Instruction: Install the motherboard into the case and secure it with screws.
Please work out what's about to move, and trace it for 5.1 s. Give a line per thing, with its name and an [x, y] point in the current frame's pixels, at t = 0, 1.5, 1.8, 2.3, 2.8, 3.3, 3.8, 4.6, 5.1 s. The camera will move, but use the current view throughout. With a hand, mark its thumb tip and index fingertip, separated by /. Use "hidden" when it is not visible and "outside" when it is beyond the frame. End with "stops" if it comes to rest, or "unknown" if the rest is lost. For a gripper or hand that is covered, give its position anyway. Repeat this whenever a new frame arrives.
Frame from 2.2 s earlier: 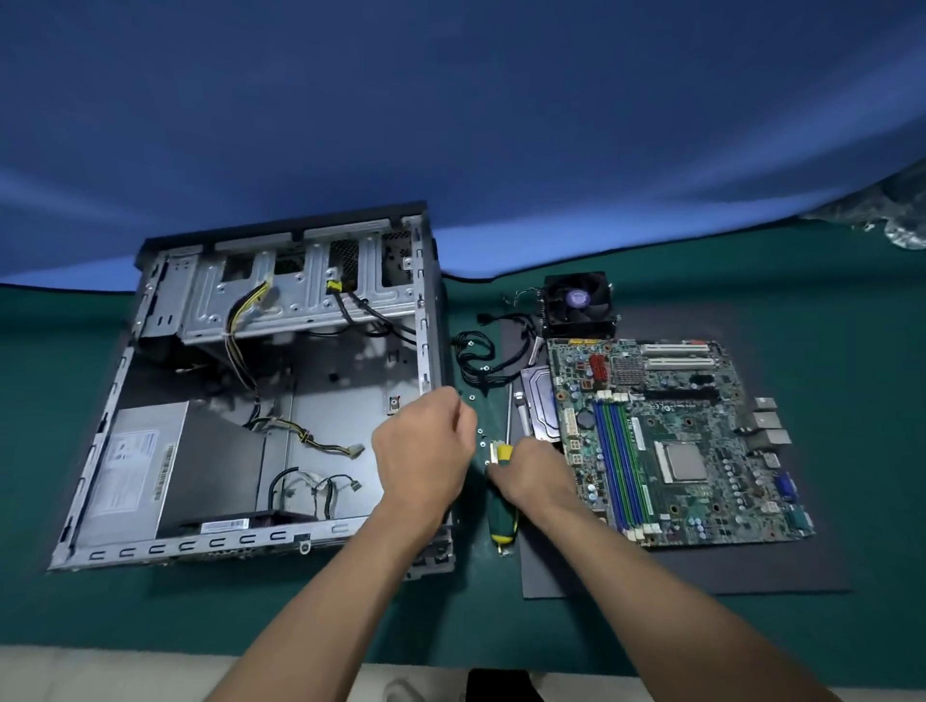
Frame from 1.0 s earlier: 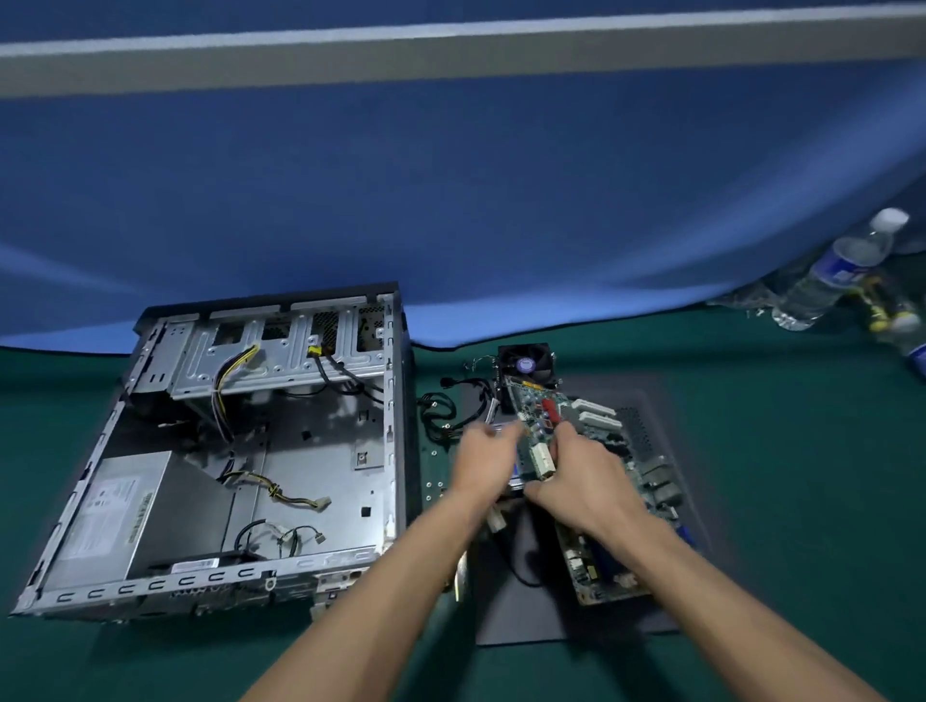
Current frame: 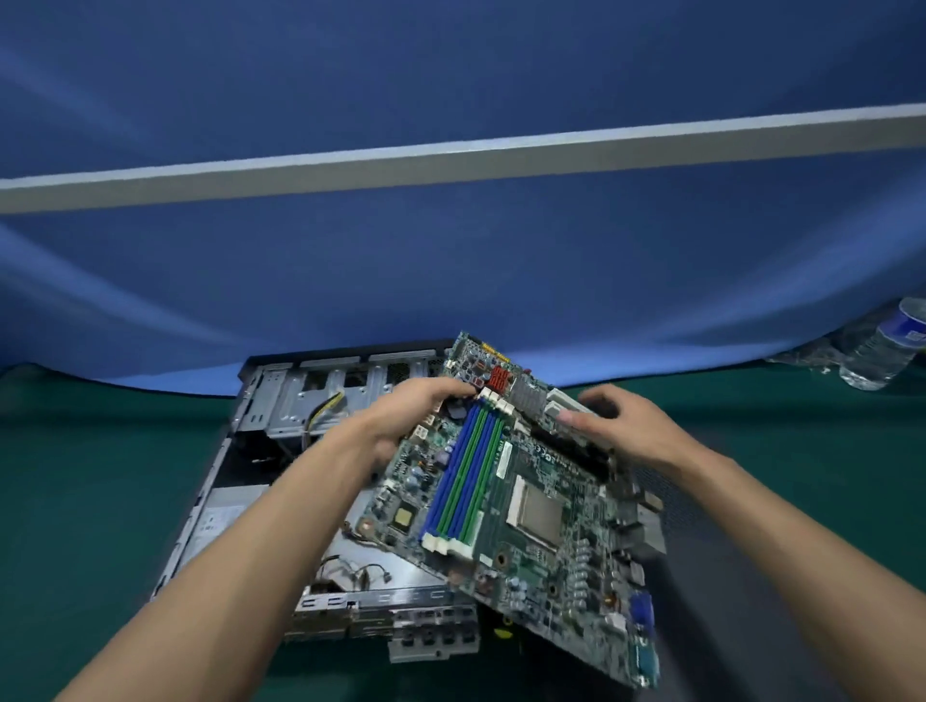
green motherboard: [524, 499] [399, 504] [395, 500] stops
left hand: [475, 388]/[477, 407] [305, 481]/[290, 519] [389, 482]/[391, 502] [427, 506]/[423, 542] [426, 508]/[422, 545] [427, 507]/[420, 548] [418, 515]/[411, 556] [415, 513]/[405, 551] [416, 513]/[405, 550]
right hand: [556, 413]/[568, 402] [448, 495]/[504, 502] [457, 492]/[484, 510] [550, 580]/[545, 588] [546, 603]/[531, 582] [531, 609]/[528, 584] [530, 613]/[527, 587] [544, 612]/[531, 579] [540, 608]/[527, 614]

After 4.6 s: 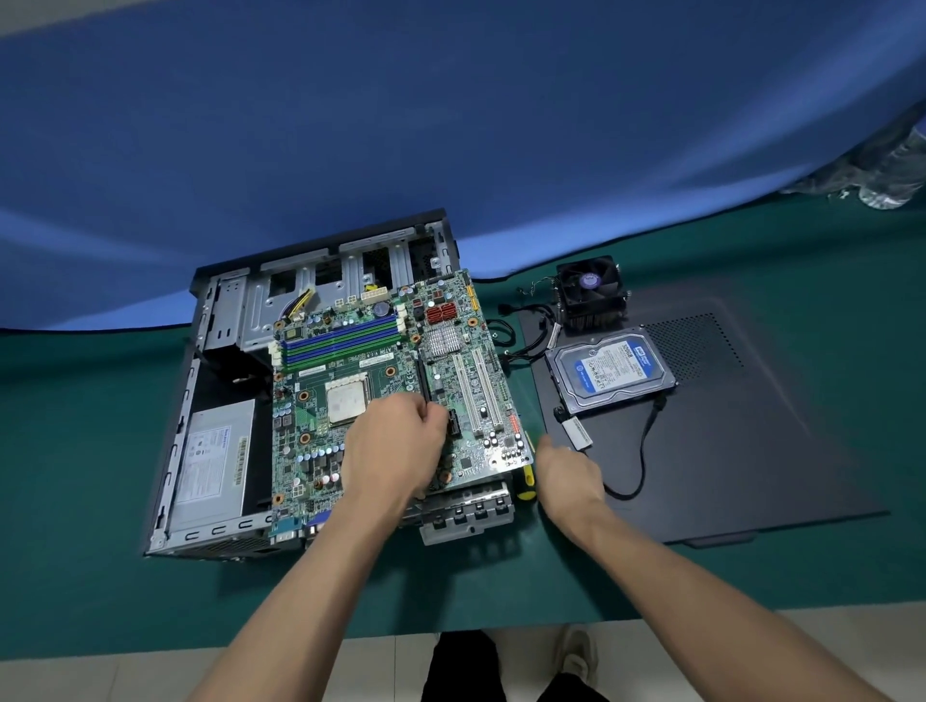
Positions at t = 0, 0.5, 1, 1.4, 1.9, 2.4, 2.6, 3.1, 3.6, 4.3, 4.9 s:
green motherboard: [394, 398] [394, 397] [393, 394] [394, 393] [397, 393] [420, 409] [420, 409] [420, 409] [412, 408] stops
green RAM stick: hidden hidden hidden [542, 499] [529, 334] [372, 275] [348, 278] [300, 258] [315, 312] [328, 328] [325, 326]
left hand: [424, 400]/[421, 438] [426, 400]/[420, 438] [424, 400]/[418, 438] [425, 398]/[419, 436] [416, 384]/[419, 401] [359, 275]/[371, 282] [338, 260]/[347, 270] [279, 246]/[291, 256] [270, 331]/[274, 358] [276, 328]/[278, 344] [283, 329]/[277, 346]
right hand: [570, 477]/[552, 450] [565, 474]/[554, 480] [555, 496]/[547, 493] [539, 497]/[540, 511] [535, 338]/[524, 336] [404, 278]/[378, 277] [377, 268]/[336, 269] [314, 269]/[328, 272] [316, 303]/[312, 299] [323, 317]/[319, 313] [320, 317]/[319, 315]

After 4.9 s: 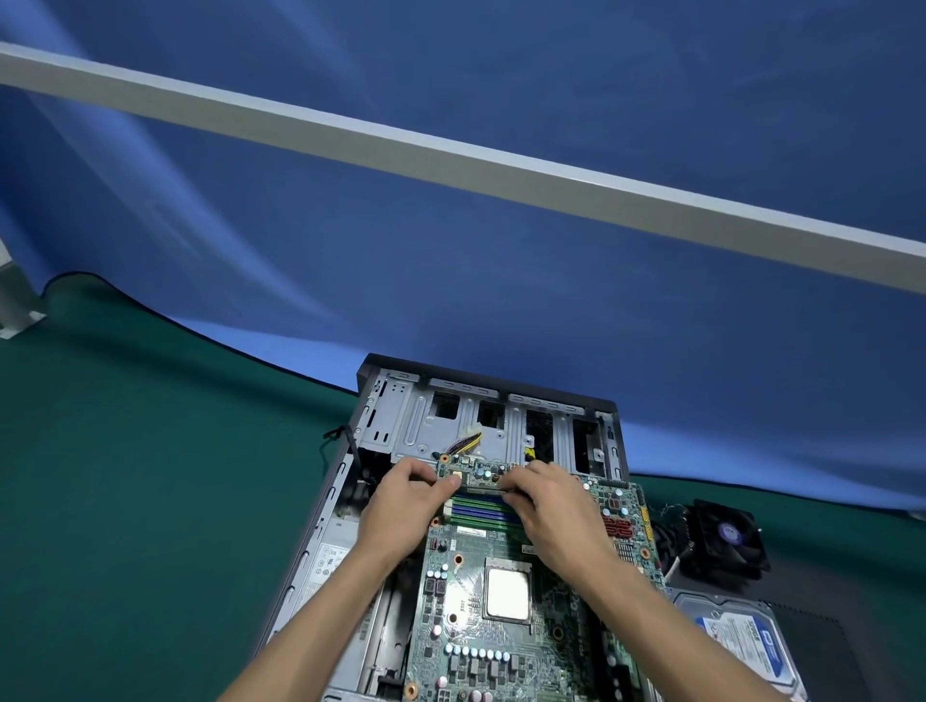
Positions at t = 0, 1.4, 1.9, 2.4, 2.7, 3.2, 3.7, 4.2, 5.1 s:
green motherboard: [532, 596] [540, 595] [538, 595] [537, 597] [538, 597] [535, 597] [540, 605] [540, 609] [510, 627]
green RAM stick: [501, 491] [532, 505] [531, 504] [530, 506] [524, 502] [507, 507] [509, 509] [516, 507] [491, 541]
left hand: [455, 471]/[435, 479] [497, 466]/[437, 452] [501, 473]/[436, 452] [501, 474]/[437, 452] [482, 471]/[436, 464] [464, 499]/[439, 498] [466, 504]/[451, 494] [465, 496]/[451, 508] [458, 523]/[424, 556]
right hand: [503, 481]/[494, 473] [592, 501]/[582, 518] [560, 490]/[597, 520] [559, 492]/[588, 508] [528, 471]/[559, 464] [461, 481]/[499, 462] [463, 486]/[510, 495] [498, 486]/[532, 458] [606, 572]/[653, 566]

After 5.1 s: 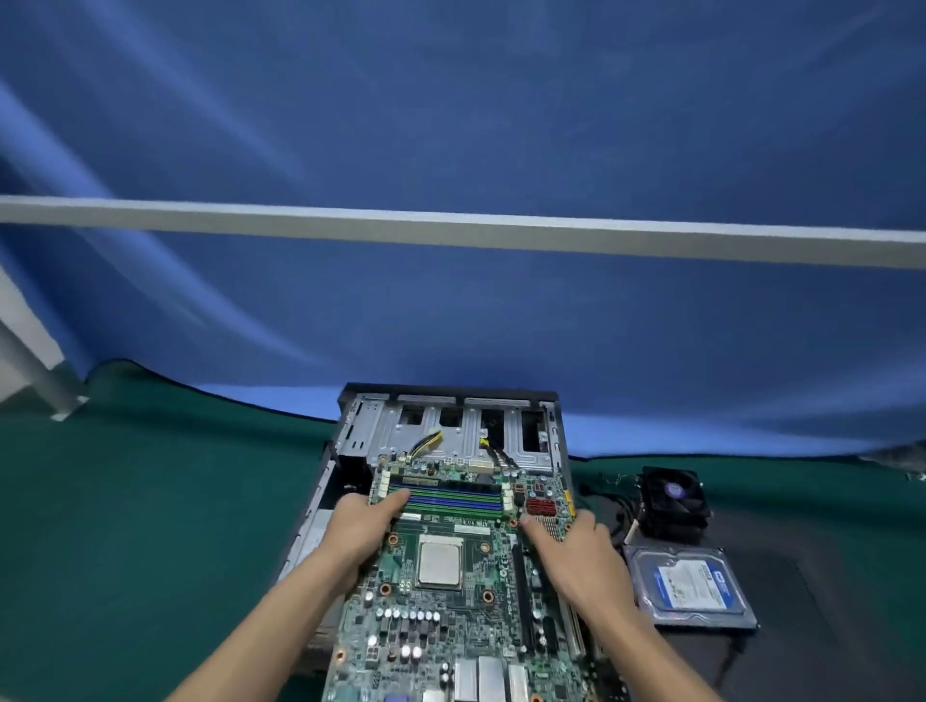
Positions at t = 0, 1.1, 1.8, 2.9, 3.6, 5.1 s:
green motherboard: [470, 579] [428, 607] [437, 606] [437, 587] [452, 549] [445, 541]
multicolored power cable bundle with white connector: [424, 446] [424, 446] [412, 455] [382, 451] [392, 457] [380, 457]
left hand: [407, 489]/[380, 515] [390, 511]/[355, 539] [413, 468]/[384, 481] [367, 474]/[360, 491] [376, 478]/[373, 481] [372, 480]/[367, 492]
right hand: [524, 509]/[577, 509] [464, 572]/[529, 565] [478, 555]/[529, 586] [481, 548]/[516, 590] [490, 518]/[526, 555] [430, 578]/[442, 548]

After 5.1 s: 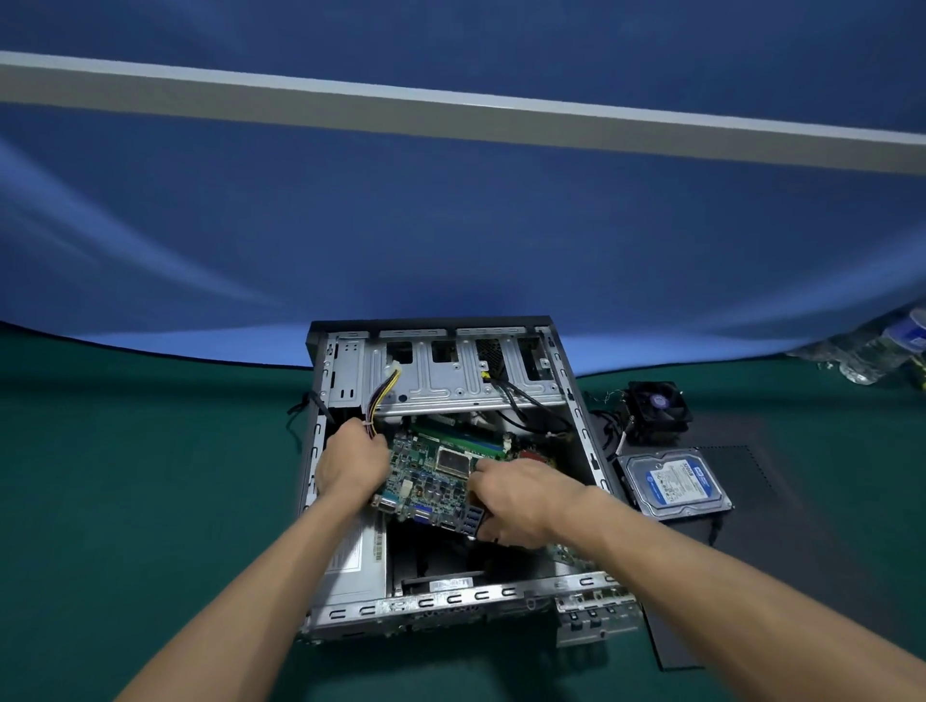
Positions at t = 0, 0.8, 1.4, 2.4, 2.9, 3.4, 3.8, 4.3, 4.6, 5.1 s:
multicolored power cable bundle with white connector: [375, 404] [388, 413] [396, 404] [396, 404] [357, 398] [337, 401] stops
left hand: [374, 431]/[371, 445] [394, 440]/[389, 459] [426, 480]/[431, 484] [432, 494]/[428, 502] [404, 476]/[397, 474] [394, 502]/[387, 495] [395, 495]/[385, 492] [377, 470]/[377, 475] [383, 458]/[392, 463] [417, 464]/[414, 468]
right hand: [475, 527]/[476, 493] [493, 496]/[481, 456] [486, 527]/[483, 497] [489, 510]/[478, 484] [492, 506]/[484, 489] [481, 511]/[484, 482] [484, 512]/[476, 491] [499, 503]/[474, 490] [491, 513]/[473, 490] [480, 524]/[473, 496]

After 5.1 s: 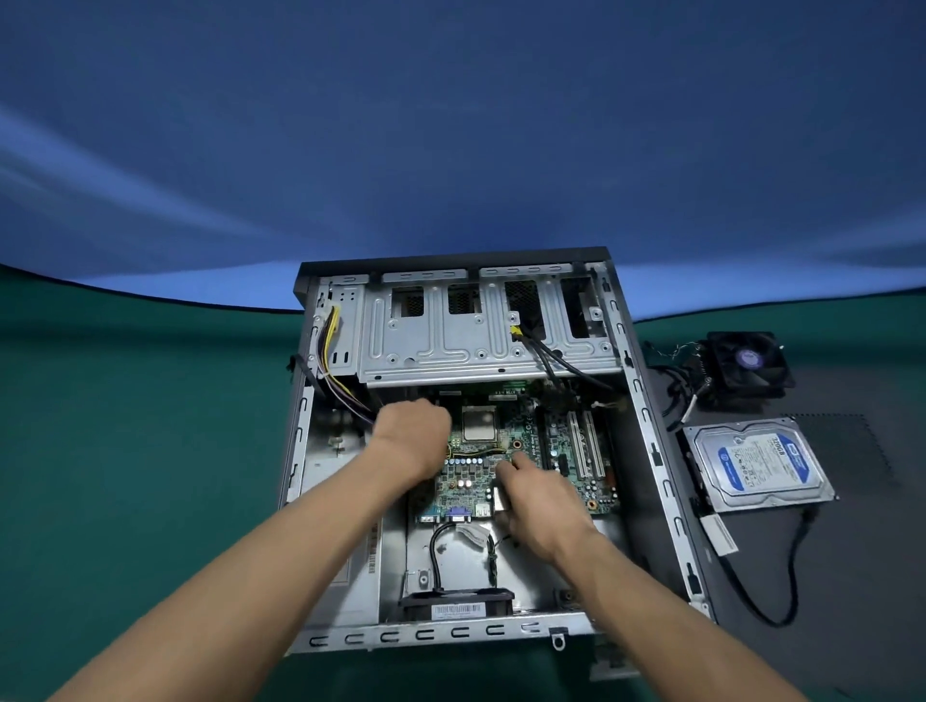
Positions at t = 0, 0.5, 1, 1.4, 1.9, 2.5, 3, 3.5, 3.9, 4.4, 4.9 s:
green motherboard: [509, 452] [508, 453] [508, 450] [504, 450] [506, 462] [509, 465] [509, 483] [512, 485] [511, 502] [511, 499] [514, 494]
yellow and black CPU power cable: [463, 453] [417, 474] stops
black case fan cable: [440, 533] [464, 543] [490, 555] [498, 567] [500, 562] [491, 520] [484, 540] [495, 542] stops
left hand: [431, 439]/[428, 442] [464, 512]/[462, 515] [500, 512]/[476, 530] [512, 539]/[506, 545] [514, 545]/[502, 553] [495, 483]/[488, 494] [467, 499]/[478, 495] [483, 487]/[467, 443] [502, 485]/[470, 467] [499, 470]/[483, 424] [496, 474]/[485, 420]
right hand: [506, 509]/[499, 474] [530, 506]/[512, 477] [520, 513]/[513, 480] [521, 513]/[514, 479] [531, 531]/[523, 506] [541, 523]/[524, 516] [525, 548]/[516, 545] [551, 498]/[562, 505] [567, 513]/[570, 502] [560, 496]/[570, 504] [558, 487]/[562, 492]

